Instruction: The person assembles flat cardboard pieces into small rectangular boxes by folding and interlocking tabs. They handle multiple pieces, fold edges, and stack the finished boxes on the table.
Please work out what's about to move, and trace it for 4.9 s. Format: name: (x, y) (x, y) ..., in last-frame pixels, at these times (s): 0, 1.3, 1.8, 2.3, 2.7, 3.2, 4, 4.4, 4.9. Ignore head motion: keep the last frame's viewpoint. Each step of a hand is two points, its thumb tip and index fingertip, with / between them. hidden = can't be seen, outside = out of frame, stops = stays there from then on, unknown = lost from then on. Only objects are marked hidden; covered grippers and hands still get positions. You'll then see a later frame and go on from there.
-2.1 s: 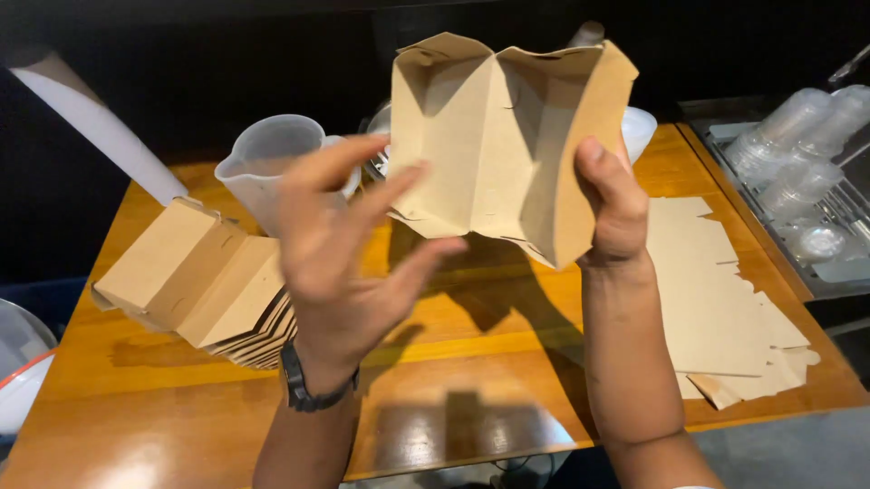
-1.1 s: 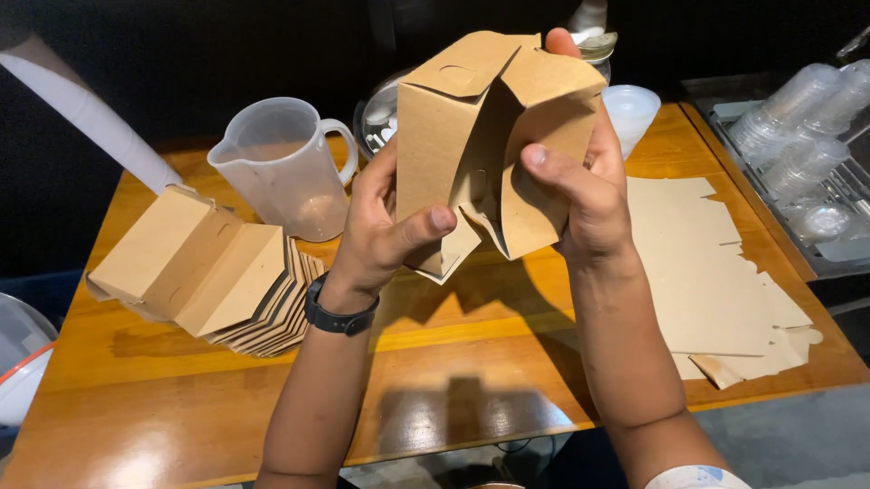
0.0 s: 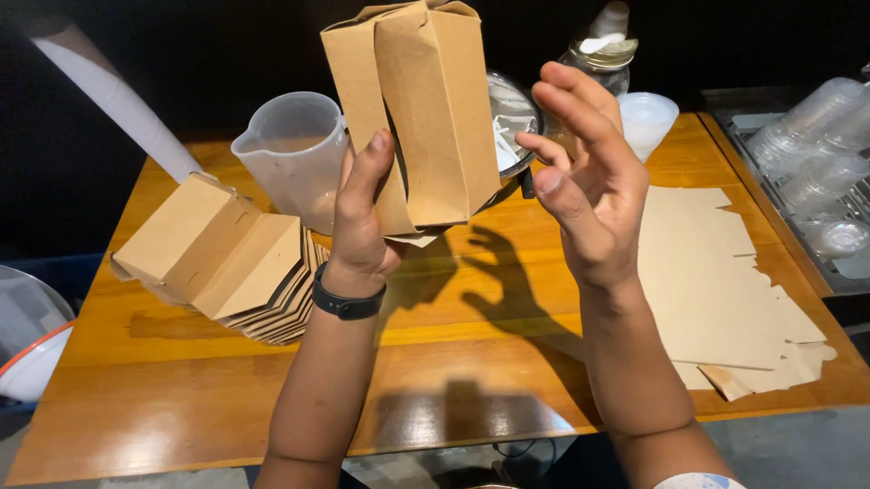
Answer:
folded brown cardboard box: (412, 120) (478, 164) (513, 227) (498, 208) (474, 209) (466, 215) (485, 245) (495, 256) (485, 254)
left hand: (379, 136)/(389, 89) (427, 164)/(431, 138) (394, 137)/(440, 128) (397, 139)/(428, 77) (409, 137)/(408, 104) (418, 139)/(420, 123) (445, 151)/(455, 127) (437, 143)/(454, 124) (454, 151)/(466, 145)
right hand: (540, 172)/(541, 97) (642, 115)/(682, 32) (553, 142)/(549, 99) (569, 113)/(568, 73) (552, 131)/(541, 94) (540, 157)/(533, 115) (542, 152)/(540, 135) (557, 143)/(541, 142) (543, 147)/(535, 147)

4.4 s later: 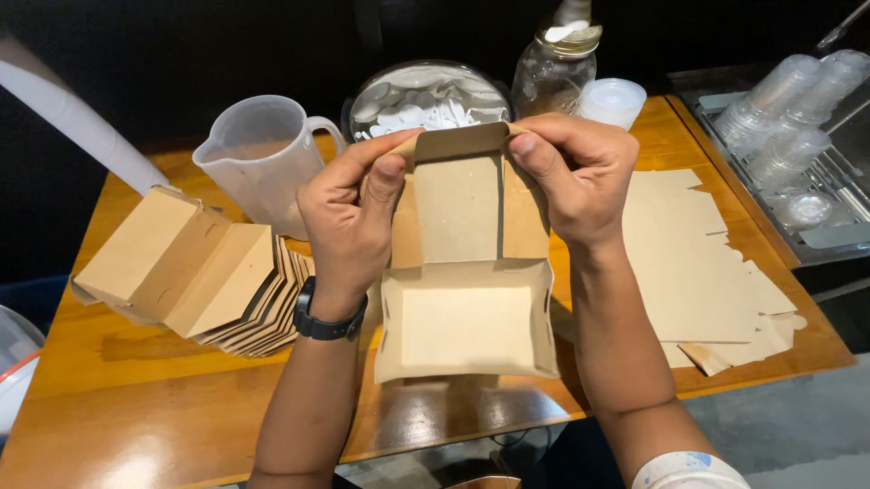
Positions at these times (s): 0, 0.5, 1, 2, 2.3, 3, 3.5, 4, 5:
folded brown cardboard box: (465, 255) (454, 254) (444, 241) (449, 236) (449, 234) (432, 229) (433, 218) (437, 210) (442, 216)
left hand: (395, 144)/(412, 122) (414, 151)/(426, 144) (455, 182)/(457, 161) (456, 193)/(466, 176) (443, 185)/(461, 179) (440, 179)/(452, 169) (411, 185)/(433, 165) (391, 170)/(417, 163) (378, 176)/(396, 146)
right hand: (520, 136)/(504, 136) (505, 141)/(497, 142) (468, 158)/(470, 159) (485, 162)/(497, 168) (473, 164)/(484, 172) (464, 161)/(471, 160) (483, 143)/(491, 137) (514, 126)/(517, 121) (535, 118)/(550, 92)

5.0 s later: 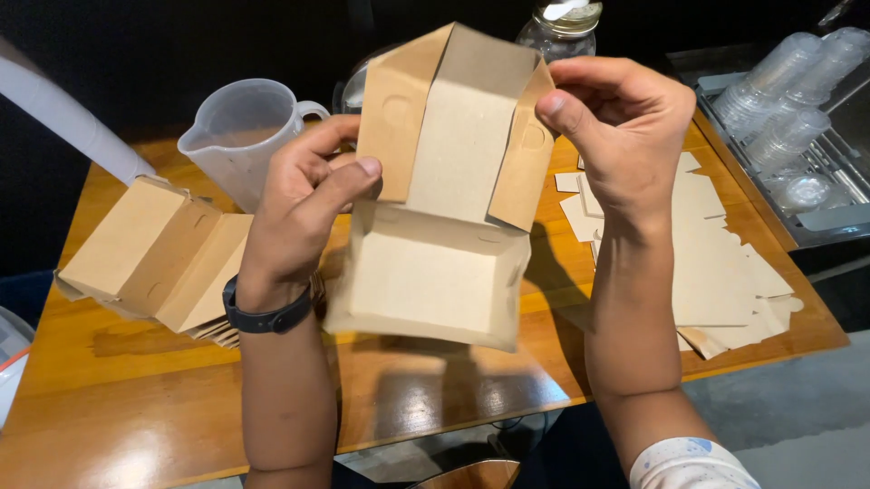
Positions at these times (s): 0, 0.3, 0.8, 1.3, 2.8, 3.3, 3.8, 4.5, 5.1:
folded brown cardboard box: (443, 204) (450, 208) (453, 228) (461, 245) (224, 187) (121, 241) (129, 234) (131, 252) (113, 257)
left hand: (376, 162)/(393, 130) (380, 136)/(385, 107) (382, 151)/(396, 125) (385, 167)/(393, 127) unknown
right hand: (540, 99)/(555, 70) (518, 129)/(517, 74) (507, 136)/(506, 107) (530, 154)/(497, 129) (322, 141)/(326, 165) (181, 188)/(137, 201) (176, 208)/(120, 220) (212, 235)/(166, 245) (55, 278)/(32, 218)

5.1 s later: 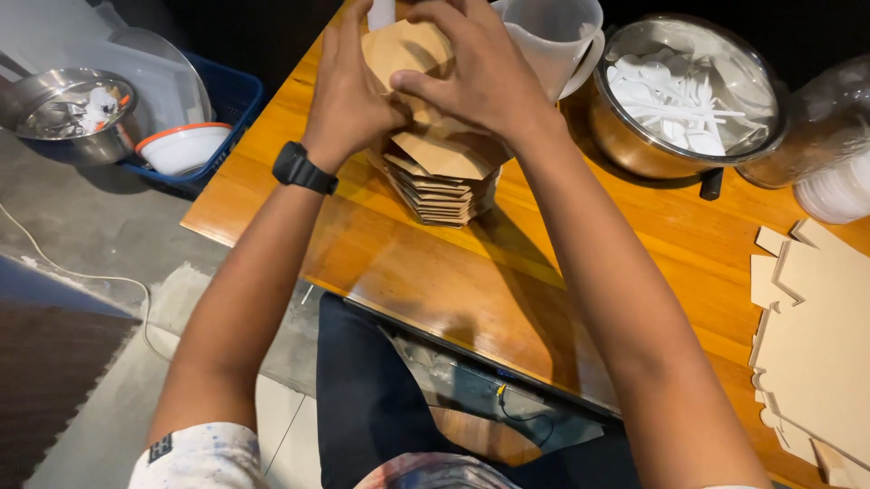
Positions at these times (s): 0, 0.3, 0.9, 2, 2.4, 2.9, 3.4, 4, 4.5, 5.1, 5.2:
folded brown cardboard box: (421, 88) (402, 87) (411, 106) (411, 107) (408, 107) (412, 115) (534, 105) (629, 224) (603, 233) (623, 250) (622, 244)
left hand: (407, 104)/(369, 3) (397, 118)/(301, 42) (371, 137)/(353, 98) (380, 138)/(350, 103) (383, 139)/(326, 88) (336, 84)/(341, 66) (402, 137)/(368, 82) (492, 215)/(471, 184) (552, 236)/(547, 220) (604, 266)/(644, 236) (611, 277)/(642, 231)
right hand: (397, 81)/(411, 20) (354, 83)/(370, 16) (370, 88)/(374, 26) (363, 82)/(374, 37) (352, 78)/(365, 31) (349, 85)/(360, 22) (543, 102)/(554, 50) (724, 158)/(724, 156) (677, 220)/(674, 210) (746, 243)/(767, 235) (795, 260)/(841, 258)

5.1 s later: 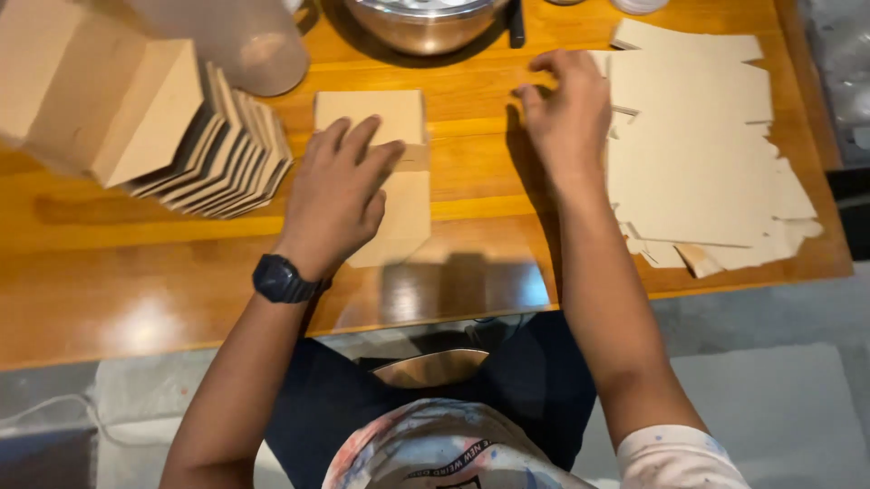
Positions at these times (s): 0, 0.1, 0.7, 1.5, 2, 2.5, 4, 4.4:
folded brown cardboard box: (381, 174) (377, 168) (289, 171) stops
flat die-cut cardboard sheet: (687, 143) (687, 143) (714, 137) (694, 134) (605, 103) (437, 85) (478, 110) (455, 82)
left hand: (379, 198)/(398, 145) (398, 203)/(394, 141) (563, 130)/(582, 40) (497, 137)/(505, 82) (519, 30)/outside outside outside outside
right hand: (527, 92)/(540, 72) (586, 83)/(627, 59) (656, 74)/(657, 98) (621, 82)/(630, 83) (593, 98)/(596, 105) outside outside outside

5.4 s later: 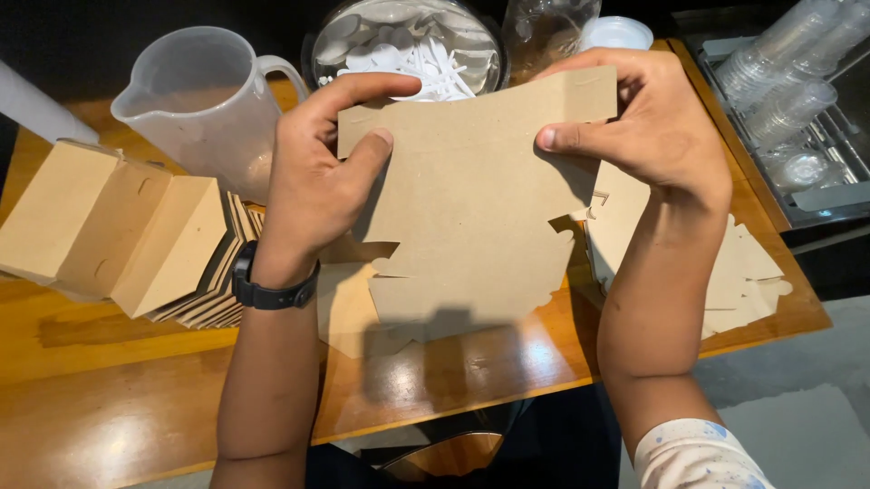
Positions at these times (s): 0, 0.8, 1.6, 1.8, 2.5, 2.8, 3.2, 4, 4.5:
flat die-cut cardboard sheet: (469, 217) (486, 241) (480, 254) (459, 254) (449, 236) (459, 246) (487, 193) (533, 155) (483, 129)
left hand: (379, 135)/(411, 82) (360, 160)/(415, 129) (437, 167)/(446, 163) (435, 193)/(445, 158) (427, 160)/(423, 145) (421, 155)/(411, 101) (426, 128)/(428, 95) (419, 124)/(434, 87) (375, 92)/(381, 66)
right hand: (536, 136)/(541, 92) (563, 115)/(535, 101) (509, 179)/(492, 138) (499, 185)/(488, 156) (506, 180)/(501, 120) (493, 111)/(498, 114) (478, 87)/(503, 66) (440, 145)/(429, 133) (583, 34)/(614, 24)

